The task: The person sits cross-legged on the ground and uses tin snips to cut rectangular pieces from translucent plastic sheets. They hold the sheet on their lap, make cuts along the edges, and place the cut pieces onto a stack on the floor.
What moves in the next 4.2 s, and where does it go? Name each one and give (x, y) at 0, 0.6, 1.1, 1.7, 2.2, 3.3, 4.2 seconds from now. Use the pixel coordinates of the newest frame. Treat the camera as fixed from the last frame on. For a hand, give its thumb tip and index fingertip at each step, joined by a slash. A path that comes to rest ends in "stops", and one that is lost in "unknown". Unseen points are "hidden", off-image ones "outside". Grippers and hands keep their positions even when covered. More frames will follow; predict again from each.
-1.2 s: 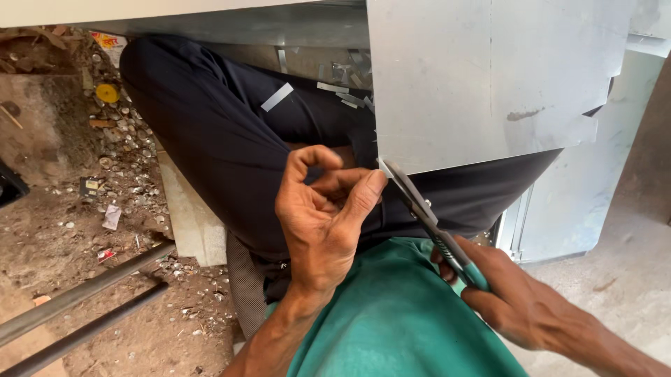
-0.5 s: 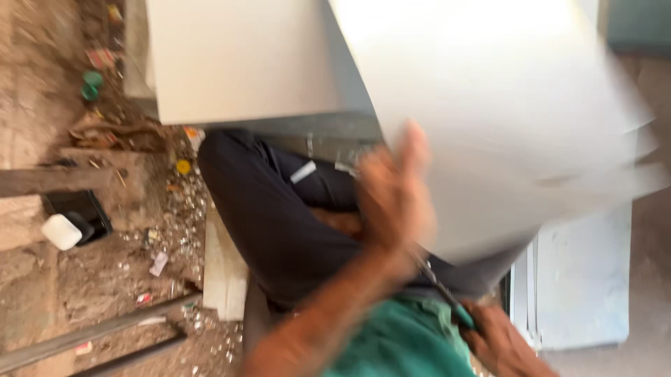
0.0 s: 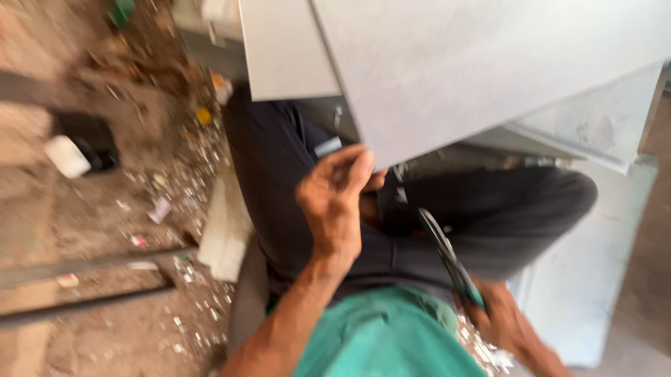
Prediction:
tin snips with green handles: (451, 260) (475, 195) (479, 200) (478, 286) (442, 244) (469, 257) (451, 275)
large gray sheet: (472, 61) (443, 51) (452, 61) (456, 116) (459, 110) (434, 99) (413, 114)
left hand: (368, 156)/(365, 143) (375, 157)/(368, 143) (374, 163)/(356, 166) (498, 158)/(509, 168) (398, 181)/(404, 176) (493, 177)/(496, 175) (396, 189)/(386, 184)
right hand: (468, 299)/(462, 298) (521, 243)/(487, 200) (550, 214)/(522, 211) (484, 331)/(479, 335) (464, 313)/(444, 284) (454, 310)/(443, 282) (464, 340)/(439, 297)

